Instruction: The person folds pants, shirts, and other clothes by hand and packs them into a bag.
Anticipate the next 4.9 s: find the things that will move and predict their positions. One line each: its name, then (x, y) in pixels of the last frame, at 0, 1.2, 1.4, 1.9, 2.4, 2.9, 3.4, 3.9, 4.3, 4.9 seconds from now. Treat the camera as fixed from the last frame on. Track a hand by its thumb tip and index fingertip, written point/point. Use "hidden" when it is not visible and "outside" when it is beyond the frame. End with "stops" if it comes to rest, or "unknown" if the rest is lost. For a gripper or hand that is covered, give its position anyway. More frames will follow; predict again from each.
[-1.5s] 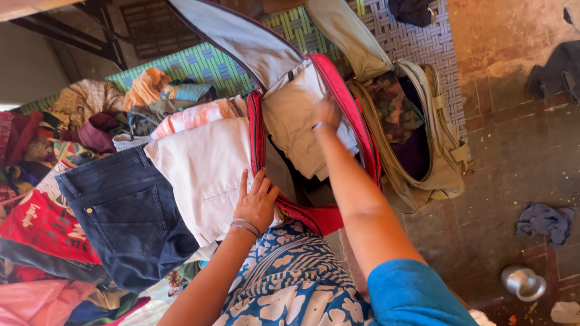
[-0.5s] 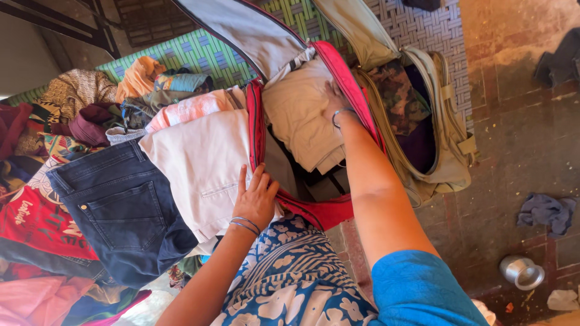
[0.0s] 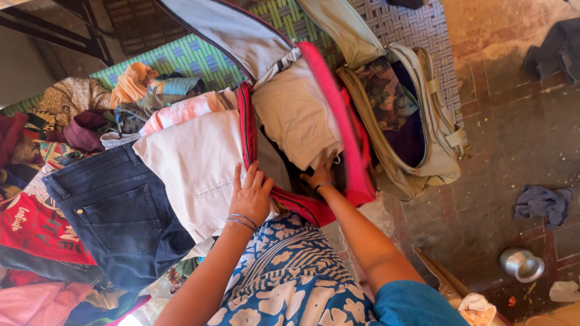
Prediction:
beige folded pants: (297, 116) (301, 120) (301, 121) (295, 127) stops
white folded pants: (195, 170) (195, 170) (195, 170) (195, 170) (195, 170) (195, 170) (212, 166) (204, 207) (254, 238) (286, 252)
left hand: (264, 192)/(268, 184) (267, 195)/(272, 185) (266, 193)/(270, 185) (266, 192)/(270, 167) (214, 191)/(176, 167) (189, 173)/(162, 148) (191, 137)/(177, 103) (185, 177)/(190, 163) (228, 284)/(240, 261) (261, 225)/(250, 198)
right hand: (302, 176)/(323, 146) (303, 156)/(307, 157) (293, 147)/(294, 131) (297, 175)/(299, 166) (306, 184)/(307, 176) (247, 235)/(237, 217) (261, 247)/(258, 237) (262, 233)/(258, 226) (287, 182)/(281, 170) (335, 235)/(299, 227)

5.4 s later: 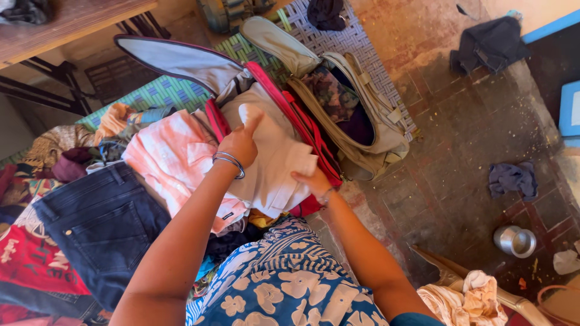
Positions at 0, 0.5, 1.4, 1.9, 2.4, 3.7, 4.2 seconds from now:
white folded pants: (272, 163) (273, 133) (262, 127) (259, 126) (254, 126) (254, 118) (249, 111)
left hand: (249, 142)/(254, 111) (250, 99)/(262, 81) (250, 142)/(254, 132) (253, 150)/(248, 136) (244, 134)/(230, 114) (271, 161)/(261, 134) (268, 150)/(260, 136)
right hand: (295, 173)/(293, 164) (301, 143)/(311, 141) (287, 153)/(295, 150) (278, 167)/(283, 177) (279, 180)/(291, 185) (280, 149)/(275, 135) (261, 119)/(249, 98)

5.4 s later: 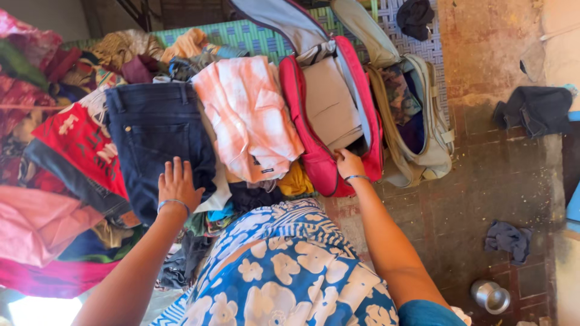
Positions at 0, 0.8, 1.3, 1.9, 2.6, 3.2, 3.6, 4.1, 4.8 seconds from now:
navy folded pants: (161, 145) (168, 148) (160, 136) (184, 143) (171, 142) (185, 182) (213, 184) (206, 144) (215, 139)
left hand: (201, 191)/(188, 160) (202, 192)/(202, 174) (195, 164)/(186, 151) (234, 195)/(223, 166) (211, 172)/(208, 165) (203, 224)/(207, 215) (193, 212)/(199, 192) (103, 173)/(86, 169) (124, 168)/(83, 182)
right hand: (337, 154)/(335, 151) (334, 158)/(329, 150) (333, 155)/(328, 148) (334, 154)/(329, 145) (331, 146)/(328, 134) (235, 201)/(200, 168) (237, 192)/(228, 178) (247, 147)/(245, 134) (245, 156)/(260, 117)

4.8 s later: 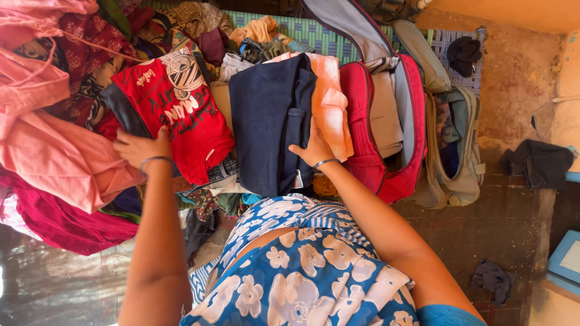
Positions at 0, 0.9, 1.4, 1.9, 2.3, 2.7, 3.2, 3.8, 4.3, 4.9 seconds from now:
navy folded pants: (270, 125) (283, 124) (279, 125) (289, 126) (224, 117) stops
red printed t-shirt: (179, 109) (184, 107) (183, 107) (224, 106) (272, 129) (273, 124) stops
faded blue jeans with leather patch: (125, 110) (125, 110) (125, 110) (125, 110) (125, 110) (125, 110) (162, 129) (161, 137) (143, 124) (163, 122)
left hand: (169, 129)/(124, 132) (170, 115)/(149, 119) (185, 108)/(171, 116) (217, 97)/(218, 93) (252, 126)/(245, 123) (220, 159)/(197, 146) (205, 166)/(197, 141) (204, 125)/(199, 110) (177, 140)/(184, 128) (170, 159)/(140, 164)
right hand: (291, 148)/(316, 116) (293, 154)/(317, 120) (294, 156)/(317, 122) (294, 156)/(316, 123) (308, 155)/(315, 125) (304, 154)/(310, 134) (299, 156)/(309, 137) (299, 154)/(311, 137) (300, 155)/(307, 142) (298, 156)/(306, 146)

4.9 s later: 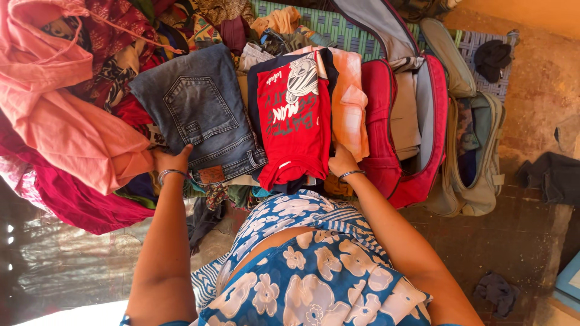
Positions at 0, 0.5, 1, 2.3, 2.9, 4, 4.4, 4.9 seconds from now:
faded blue jeans with leather patch: (201, 113) (211, 112) (224, 110) (351, 108) (398, 109) outside outside outside
left hand: (188, 147)/(158, 150) (196, 134)/(173, 133) (205, 137)/(178, 142) (248, 127)/(234, 114) (303, 137)/(294, 96) (458, 176)/(453, 144) (425, 157)/(411, 130) (394, 144)/(379, 121)
right hand: (318, 154)/(325, 144) (318, 156)/(326, 139) (321, 152)/(329, 143) (324, 155)/(331, 146) (349, 140)/(350, 119) (410, 180)/(406, 168) (403, 167)/(392, 162) (416, 135)/(432, 126)

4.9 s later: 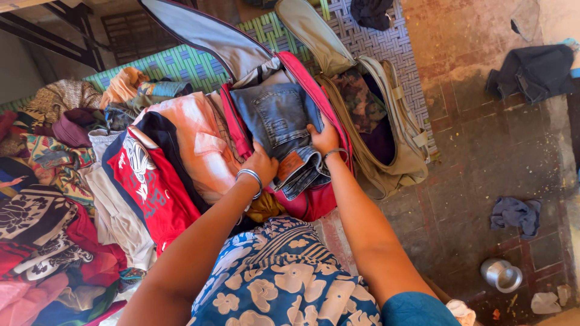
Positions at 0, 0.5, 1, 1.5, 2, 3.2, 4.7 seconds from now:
faded blue jeans with leather patch: (281, 134) (278, 123) (278, 121) (285, 123) (280, 130) (273, 130) (274, 155)
left hand: (274, 158)/(251, 139) (273, 180)/(264, 168) (272, 189)/(270, 163) (266, 192)/(274, 180) (262, 203)/(267, 186) (254, 196)/(261, 186) (164, 188)/(146, 178)
right hand: (307, 125)/(320, 107) (299, 119)/(310, 96) (274, 169)/(275, 150) (273, 179)/(269, 157) (295, 133)/(289, 104) (277, 110)/(276, 84) (199, 211)/(197, 192)

